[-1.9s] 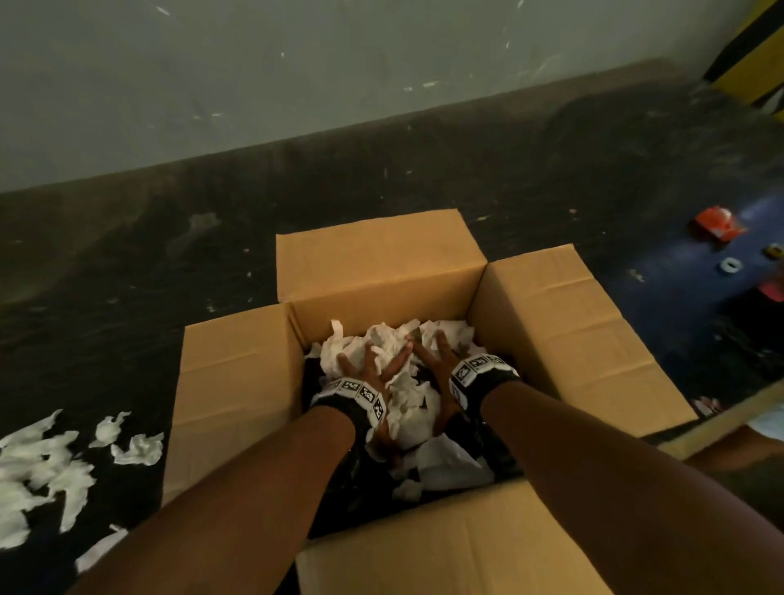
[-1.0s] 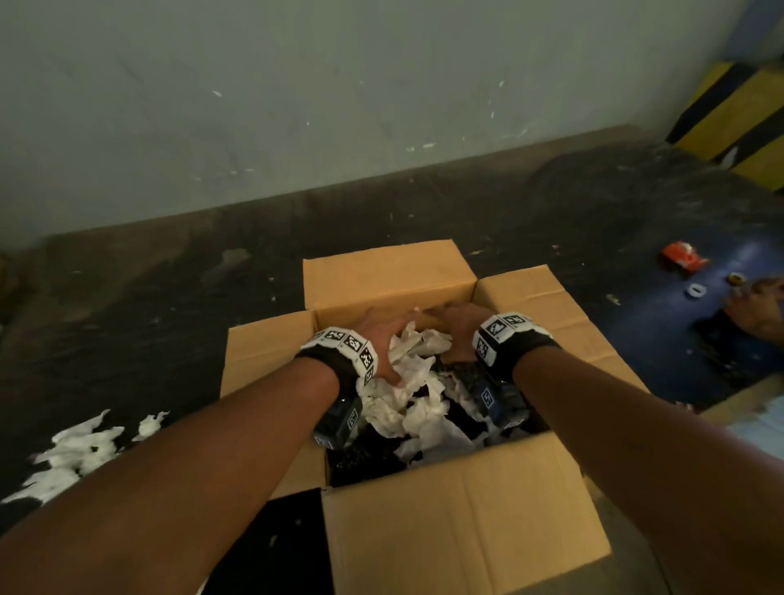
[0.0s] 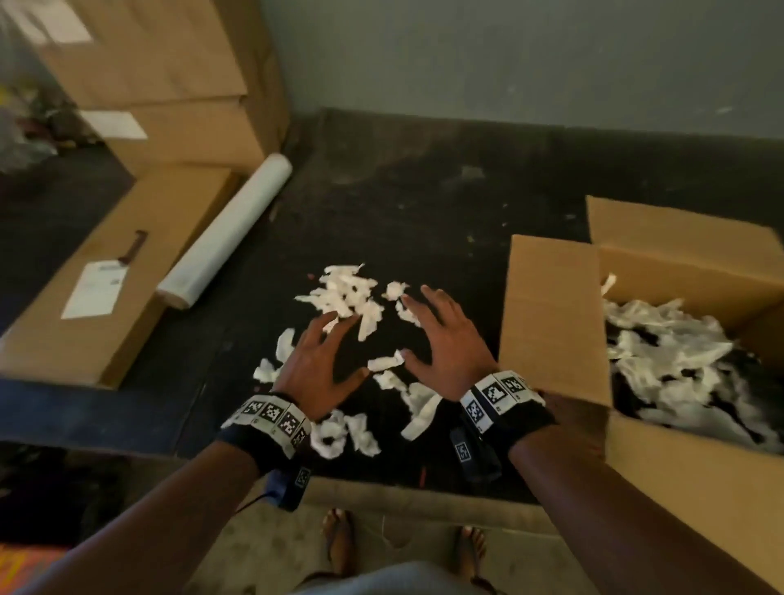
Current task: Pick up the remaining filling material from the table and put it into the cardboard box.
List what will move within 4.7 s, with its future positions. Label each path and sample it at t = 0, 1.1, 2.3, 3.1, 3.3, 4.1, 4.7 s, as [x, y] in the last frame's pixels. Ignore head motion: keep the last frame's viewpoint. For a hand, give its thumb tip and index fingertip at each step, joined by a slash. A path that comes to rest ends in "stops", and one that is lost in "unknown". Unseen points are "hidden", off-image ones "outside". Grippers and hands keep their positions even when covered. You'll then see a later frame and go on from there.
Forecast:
large bunch of crumpled white paper: [355, 325] [355, 325] [352, 308] [363, 315] [358, 312] [357, 300] [354, 311]
left hand: [371, 370]/[357, 311] [298, 430]/[293, 349] [336, 384]/[323, 323] [361, 277]/[360, 254] [360, 289]/[362, 263] [327, 334]/[358, 266] [350, 330]/[341, 271]
right hand: [404, 351]/[409, 293] [348, 413]/[359, 351] [338, 368]/[364, 324] [363, 338]/[380, 294] [359, 330]/[379, 282] [374, 337]/[371, 265] [347, 316]/[346, 270]

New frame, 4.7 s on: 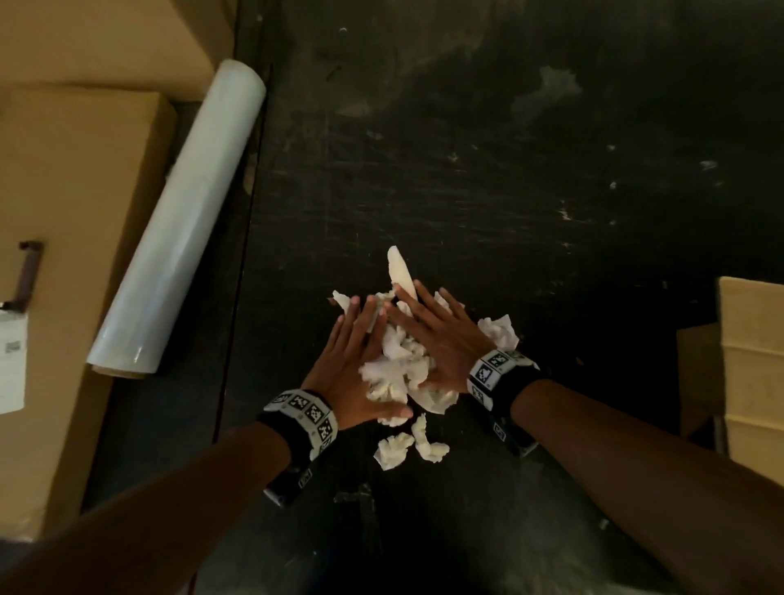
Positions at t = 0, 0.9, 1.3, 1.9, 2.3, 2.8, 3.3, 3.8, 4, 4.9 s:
large bunch of crumpled white paper: [402, 356] [399, 340] [420, 317] outside outside outside [763, 403] [716, 384] [736, 401] outside
left hand: [412, 414]/[382, 307] [329, 378]/[370, 309] [353, 387]/[405, 307] outside outside outside outside outside outside outside
right hand: [401, 385]/[389, 302] [442, 359]/[410, 304] [490, 359]/[456, 299] outside outside outside outside outside outside outside

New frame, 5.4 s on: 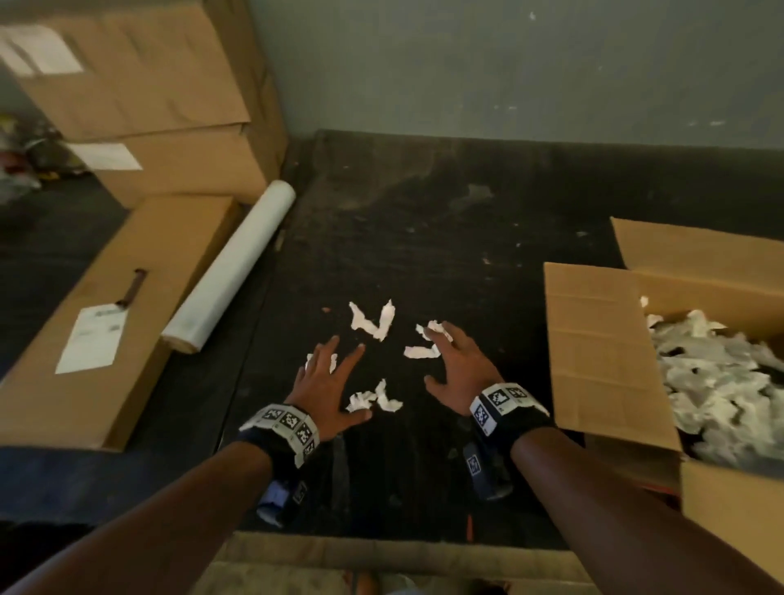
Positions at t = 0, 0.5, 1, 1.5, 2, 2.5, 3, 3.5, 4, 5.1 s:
small handful of white paper scraps: [368, 397] [371, 398] [354, 383] [341, 339] [352, 341] [345, 349] [363, 297] [532, 239] [706, 300] hidden
small handful of white paper scraps: [430, 337] [430, 335] [423, 354] [409, 329] [393, 339] [393, 344] [403, 290] [591, 244] outside hidden
left hand: [372, 413]/[363, 342] [403, 412]/[383, 349] [381, 394]/[392, 362] [338, 357]/[370, 323] [341, 343]/[373, 315] [333, 351]/[361, 322] [346, 306]/[380, 277] [522, 248]/[578, 220] [746, 305]/outside [692, 429]/[693, 340]
right hand: [427, 377]/[427, 324] [414, 366]/[422, 316] [429, 362]/[407, 338] [413, 330]/[397, 312] [400, 340]/[379, 320] [398, 346]/[382, 329] [413, 298]/[391, 277] [621, 256]/[593, 231] outside [758, 408]/[724, 346]

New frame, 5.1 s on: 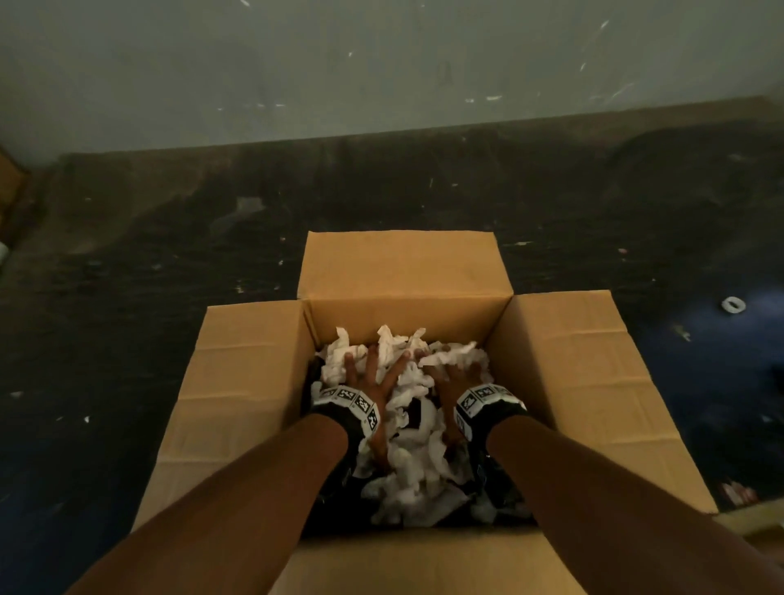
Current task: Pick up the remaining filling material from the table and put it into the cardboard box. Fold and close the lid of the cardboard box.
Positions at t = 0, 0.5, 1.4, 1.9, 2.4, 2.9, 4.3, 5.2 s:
cardboard box: [414, 417] [414, 417] [414, 417] [414, 417] [398, 386] [412, 419] [394, 400] [392, 386]
left hand: [390, 459]/[400, 355] [385, 469]/[407, 348] [419, 483]/[414, 347] [343, 433]/[302, 360] [231, 462]/[180, 407] [257, 467]/[206, 354] [338, 538]/[312, 452] [329, 509]/[301, 435]
right hand: [450, 421]/[427, 357] [453, 438]/[427, 346] [445, 476]/[413, 347] [522, 435]/[523, 330] [610, 469]/[628, 379] [626, 518]/[699, 370] [584, 527]/[548, 439] [543, 473]/[552, 387]

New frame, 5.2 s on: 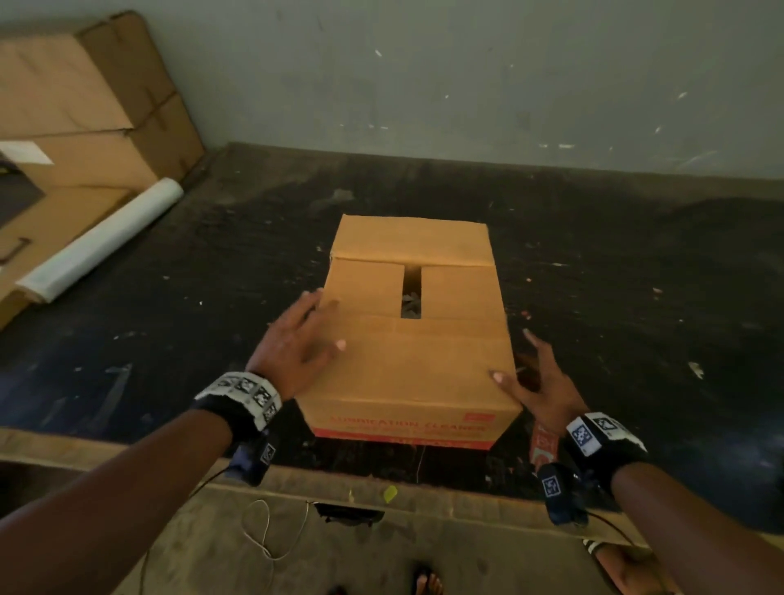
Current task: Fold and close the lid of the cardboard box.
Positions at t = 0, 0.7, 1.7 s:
left hand: [341, 339]/[337, 295] [374, 377]/[375, 331] [364, 365]/[327, 297]
right hand: [491, 374]/[521, 331] [468, 257]/[498, 234] [465, 352]/[496, 312]

